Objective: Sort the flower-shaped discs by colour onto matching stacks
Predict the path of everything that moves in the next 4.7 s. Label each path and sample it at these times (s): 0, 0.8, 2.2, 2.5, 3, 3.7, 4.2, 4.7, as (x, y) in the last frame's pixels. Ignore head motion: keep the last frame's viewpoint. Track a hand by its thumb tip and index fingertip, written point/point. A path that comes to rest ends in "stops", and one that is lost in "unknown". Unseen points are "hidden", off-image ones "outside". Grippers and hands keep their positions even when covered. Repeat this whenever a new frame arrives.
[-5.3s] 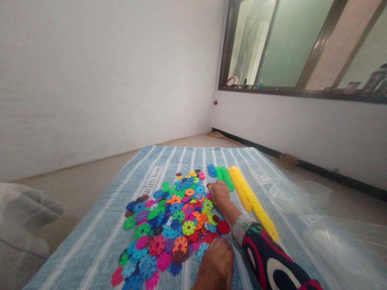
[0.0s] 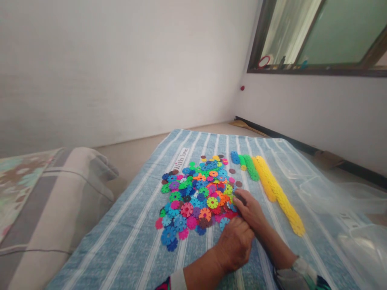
left hand: (251, 241)/(255, 239) (252, 230)/(253, 237) (208, 191)/(209, 190) (209, 191)/(210, 190) (212, 192)/(212, 191) stops

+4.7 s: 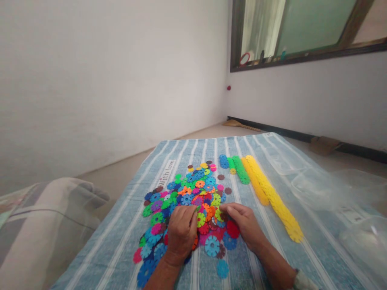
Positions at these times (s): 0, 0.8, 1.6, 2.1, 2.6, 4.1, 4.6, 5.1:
small yellow flower disc: (233, 172) (233, 172) (233, 172) (233, 172) (230, 171) (261, 175) hidden hidden
green flower disc: (198, 209) (214, 215) (247, 176) (246, 174) hidden hidden hidden hidden
left hand: (196, 212)/(198, 209) (213, 218)/(216, 216) (210, 220)/(214, 218) (210, 219)/(214, 220) (210, 220)/(214, 220) (212, 220)/(216, 219) (211, 219)/(215, 219) (211, 223)/(216, 225)
right hand: (227, 208)/(220, 209) (218, 215)/(213, 220) (249, 176)/(245, 179) (247, 174)/(247, 176) (230, 173)/(234, 172) (255, 181)/(254, 181) (266, 198)/(262, 197) (235, 196)/(234, 198)

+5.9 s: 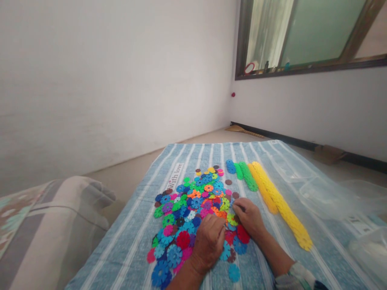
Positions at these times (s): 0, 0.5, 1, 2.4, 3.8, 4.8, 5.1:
small green flower disc: hidden hidden hidden hidden (248, 181) (243, 187) hidden
left hand: (222, 226)/(227, 229) (217, 202)/(217, 193) (220, 213)/(221, 210) (194, 184)/(195, 187) (248, 182)/(249, 183) (242, 185)/(243, 187) (216, 184)/(217, 188)
right hand: (235, 206)/(233, 209) (234, 204)/(233, 208) (234, 204)/(233, 208) (234, 202)/(232, 206) (244, 194)/(242, 202) (245, 195)/(242, 202) (245, 197)/(244, 195)

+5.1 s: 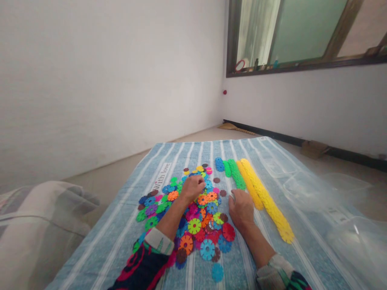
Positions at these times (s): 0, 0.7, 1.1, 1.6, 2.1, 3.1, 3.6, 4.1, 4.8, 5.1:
green flower disc: hidden hidden hidden hidden hidden (191, 214) (210, 205) (225, 197) (244, 186) (243, 186)
left hand: (203, 184)/(204, 188) (204, 206)/(205, 199) (196, 210)/(198, 198) (192, 212)/(189, 206) (193, 203)/(188, 199) (188, 215)/(187, 216) (207, 204)/(206, 207) (200, 201)/(202, 205) (145, 214)/(147, 213) (143, 216)/(146, 215)
right hand: (232, 196)/(231, 194) (232, 198)/(228, 199) (232, 197)/(228, 200) (232, 197)/(229, 201) (227, 197)/(224, 200) (224, 199)/(223, 205) (216, 205)/(216, 200) (227, 195)/(224, 198) (247, 183)/(245, 185) (246, 182)/(246, 185)

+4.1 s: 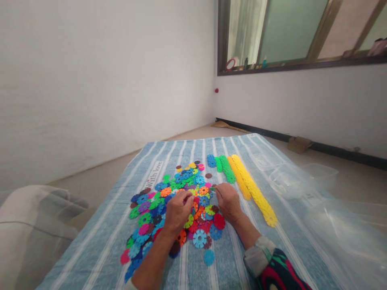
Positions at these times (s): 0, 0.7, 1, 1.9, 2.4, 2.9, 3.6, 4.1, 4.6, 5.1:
green flower disc: (216, 192) (234, 180) (233, 180) hidden hidden hidden hidden hidden hidden hidden
left hand: (192, 197)/(194, 200) (137, 212)/(139, 212) (135, 214)/(138, 214) (135, 215)/(139, 215) (136, 215)/(139, 215) (137, 215)/(141, 214) (142, 213)/(146, 212) (146, 211)/(149, 212) (147, 212)/(150, 212) (149, 211)/(152, 212)
right hand: (217, 190)/(215, 193) (236, 177)/(235, 179) (236, 177)/(236, 179) (219, 182)/(217, 179) (216, 174)/(217, 173) (216, 176)/(217, 175) (204, 192)/(202, 194) (202, 194)/(199, 192) (200, 197)/(196, 197) (199, 199)/(196, 199)

